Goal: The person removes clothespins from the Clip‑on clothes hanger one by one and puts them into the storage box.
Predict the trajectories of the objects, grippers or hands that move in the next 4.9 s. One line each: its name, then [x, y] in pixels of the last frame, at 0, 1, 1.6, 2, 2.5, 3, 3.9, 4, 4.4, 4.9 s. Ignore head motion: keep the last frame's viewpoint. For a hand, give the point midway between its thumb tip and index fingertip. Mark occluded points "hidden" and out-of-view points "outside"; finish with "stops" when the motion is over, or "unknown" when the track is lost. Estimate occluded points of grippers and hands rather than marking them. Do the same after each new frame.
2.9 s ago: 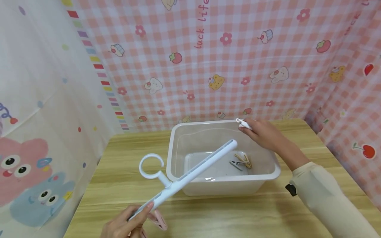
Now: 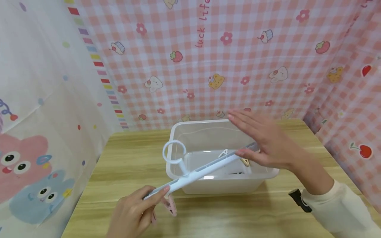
white clip-on clothes hanger: [190, 177] [204, 174] [213, 177] [228, 171] [252, 158] [252, 163] [255, 166] stops
yellow clothespin: hidden hidden hidden hidden [174, 147] [180, 153] [179, 149] stops
pink clothespin: [154, 216] [159, 204] [168, 205] [177, 187] [197, 156] [200, 160] [203, 163] stops
left hand: [160, 190] [167, 181] [178, 181] [178, 169] [162, 146] [185, 145] [189, 149] [188, 150] [186, 152] [189, 149]
right hand: [228, 134] [216, 172] [228, 175] [242, 174] [262, 168] [263, 172] [266, 174] [267, 175] [268, 176] [270, 176]

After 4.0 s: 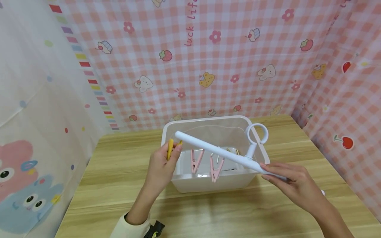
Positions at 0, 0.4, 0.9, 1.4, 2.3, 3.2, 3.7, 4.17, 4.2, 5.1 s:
right hand: [258, 170] [259, 171] [260, 171] [263, 171] [261, 170] [261, 171] [263, 172] stops

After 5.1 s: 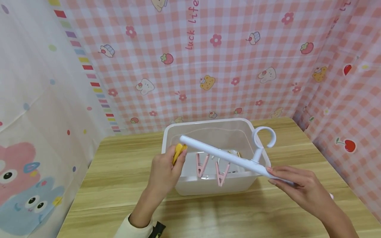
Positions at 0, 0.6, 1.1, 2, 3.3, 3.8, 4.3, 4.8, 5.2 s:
white clip-on clothes hanger: [253, 166] [254, 166] [269, 164] [287, 169] [282, 168] [277, 166] [268, 166] [263, 169] [263, 174]
yellow clothespin: [177, 152] [183, 152] [180, 147] [186, 134] [214, 167] stops
pink clothespin: [202, 166] [207, 169] [221, 162] [238, 160] [234, 161] [229, 160] [217, 162] [211, 168] [208, 173]
left hand: [183, 154] [184, 149] [180, 146] [186, 137] [197, 127] [199, 135] [200, 142] [211, 159] [214, 165]
right hand: [266, 175] [268, 175] [282, 175] [299, 180] [294, 180] [288, 178] [280, 177] [275, 179] [276, 184]

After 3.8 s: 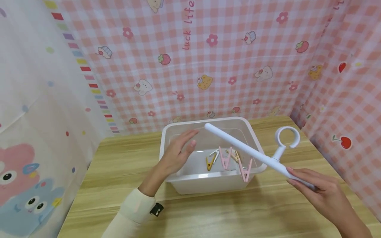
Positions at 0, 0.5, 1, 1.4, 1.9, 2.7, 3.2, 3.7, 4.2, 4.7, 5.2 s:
white clip-on clothes hanger: [273, 163] [264, 163] [259, 166] [259, 171] [258, 173] stops
pink clothespin: [226, 158] [214, 161] [209, 166] [205, 171] [204, 173] [201, 167] stops
left hand: [196, 134] [198, 141] [208, 158] [211, 164] [209, 169] [203, 169] [206, 168] [207, 167] [206, 167] [208, 164] [204, 168]
right hand: [284, 175] [275, 174] [271, 176] [272, 181] [273, 183] stops

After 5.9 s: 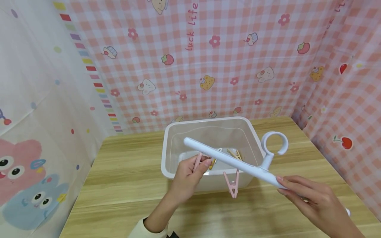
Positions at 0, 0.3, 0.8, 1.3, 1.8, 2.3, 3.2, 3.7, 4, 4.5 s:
white clip-on clothes hanger: [262, 174] [262, 174] [263, 175] [264, 175] [264, 176] [263, 176] [265, 175] [275, 170] stops
pink clothespin: [199, 163] [199, 163] [203, 166] [201, 163] [204, 165] [208, 166] [206, 167] [191, 159] [177, 149] [175, 136]
left hand: [210, 162] [210, 164] [209, 164] [211, 164] [210, 167] [210, 164] [208, 162] [194, 156] [181, 148] [179, 138]
right hand: [275, 184] [276, 184] [278, 186] [278, 185] [278, 186] [278, 187] [280, 186] [288, 183] [290, 185] [290, 186]

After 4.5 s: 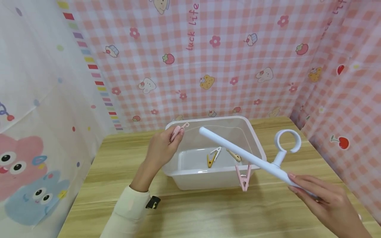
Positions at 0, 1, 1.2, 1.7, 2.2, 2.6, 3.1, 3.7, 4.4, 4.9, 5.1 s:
white clip-on clothes hanger: [273, 169] [272, 170] [271, 170] [271, 170] [272, 170] [273, 170] [272, 170] [272, 171] [271, 169] [266, 169] [265, 168]
pink clothespin: [176, 132] [188, 123] [187, 121] [190, 122] [190, 124] [190, 126] [195, 155] stops
left hand: [179, 136] [188, 128] [189, 124] [189, 126] [188, 129] [190, 130] [193, 123] unknown
right hand: [287, 183] [285, 184] [285, 183] [284, 183] [284, 182] [285, 182] [284, 183] [284, 183] [284, 182] [278, 180] [278, 180]

